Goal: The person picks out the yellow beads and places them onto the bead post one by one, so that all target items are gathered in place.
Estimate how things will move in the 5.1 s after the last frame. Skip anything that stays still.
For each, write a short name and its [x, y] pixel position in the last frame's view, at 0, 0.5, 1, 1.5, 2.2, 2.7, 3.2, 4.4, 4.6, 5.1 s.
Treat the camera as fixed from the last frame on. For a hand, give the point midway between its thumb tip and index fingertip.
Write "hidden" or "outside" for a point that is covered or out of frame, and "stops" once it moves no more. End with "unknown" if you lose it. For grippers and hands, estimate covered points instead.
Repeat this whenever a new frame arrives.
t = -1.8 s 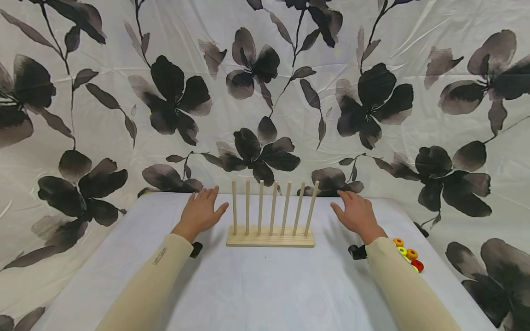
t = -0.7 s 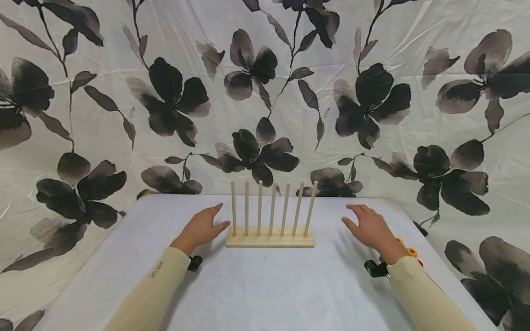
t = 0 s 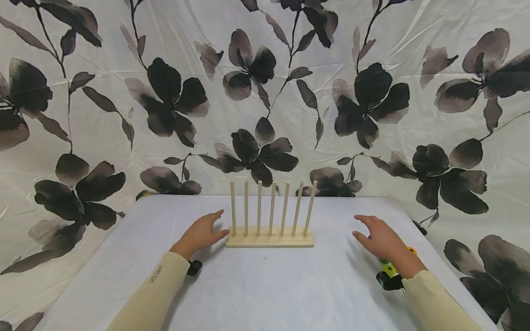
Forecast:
yellow bead: [388, 269] [388, 269] hidden hidden [387, 269] [386, 269] [384, 268] [339, 247] [333, 242] [317, 226]
left hand: [219, 220] [221, 227] [223, 230] [224, 233] stops
right hand: [344, 225] [352, 240] [359, 253] [366, 263] [372, 270] [372, 271] [369, 269] [327, 248] [321, 242] [306, 227]

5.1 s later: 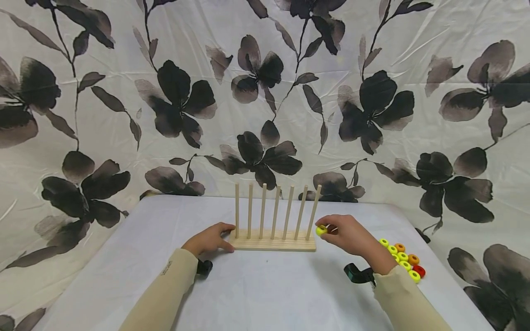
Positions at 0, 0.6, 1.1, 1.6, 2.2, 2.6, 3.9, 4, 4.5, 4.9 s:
yellow bead: [321, 230] [306, 216] [295, 208] [287, 200] [281, 196] [278, 193] [249, 179] [247, 179] [244, 179] [238, 181]
right hand: [310, 231] [295, 218] [285, 209] [277, 202] [271, 199] [269, 195] [240, 180] [239, 180] [235, 180] [230, 181]

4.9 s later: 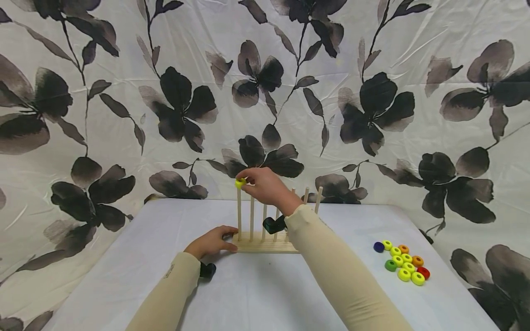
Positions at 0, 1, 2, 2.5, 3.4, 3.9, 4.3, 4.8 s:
yellow bead: [240, 183] [238, 188] [240, 239] stops
right hand: [232, 184] [230, 188] [239, 187] [254, 188] [289, 196] [310, 201] [324, 207] [338, 217]

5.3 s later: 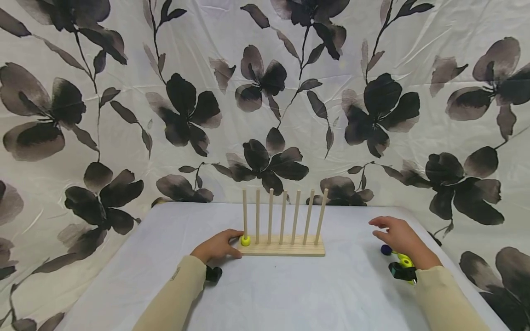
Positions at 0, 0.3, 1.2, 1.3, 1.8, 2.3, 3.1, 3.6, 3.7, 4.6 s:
yellow bead: [394, 246] [394, 246] [394, 246] [394, 246] [393, 245] [391, 243] [374, 226] [364, 214] [361, 211] [342, 192]
right hand: [361, 228] [368, 233] [380, 242] [381, 243] [382, 245] [381, 243] [361, 226] [353, 213] [351, 210] [331, 193]

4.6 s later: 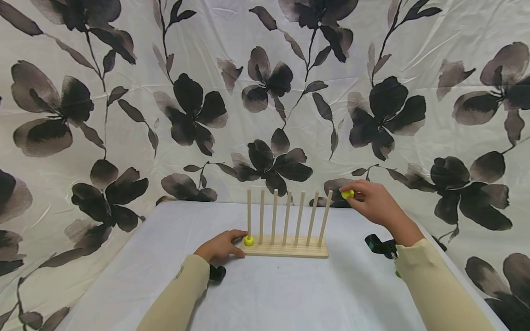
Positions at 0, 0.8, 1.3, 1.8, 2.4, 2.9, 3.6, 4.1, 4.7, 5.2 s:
yellow bead: [348, 194] [317, 183] [298, 180] [282, 179] [266, 178] [256, 180] [249, 186] [250, 186] [250, 189] [249, 236]
right hand: [336, 194] [306, 183] [288, 181] [271, 179] [255, 179] [247, 181] [239, 187] stops

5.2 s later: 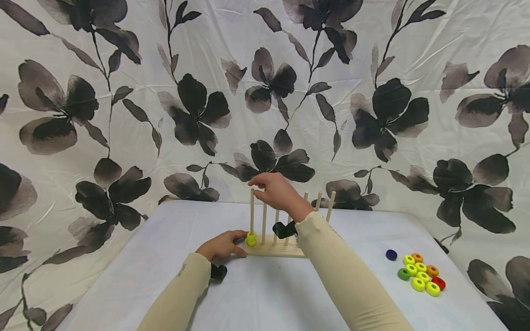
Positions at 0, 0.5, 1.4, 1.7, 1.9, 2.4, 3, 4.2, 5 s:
right hand: [244, 189] [256, 188] [289, 196] [302, 201] [311, 203] [332, 211] [356, 225] [385, 246] [392, 254]

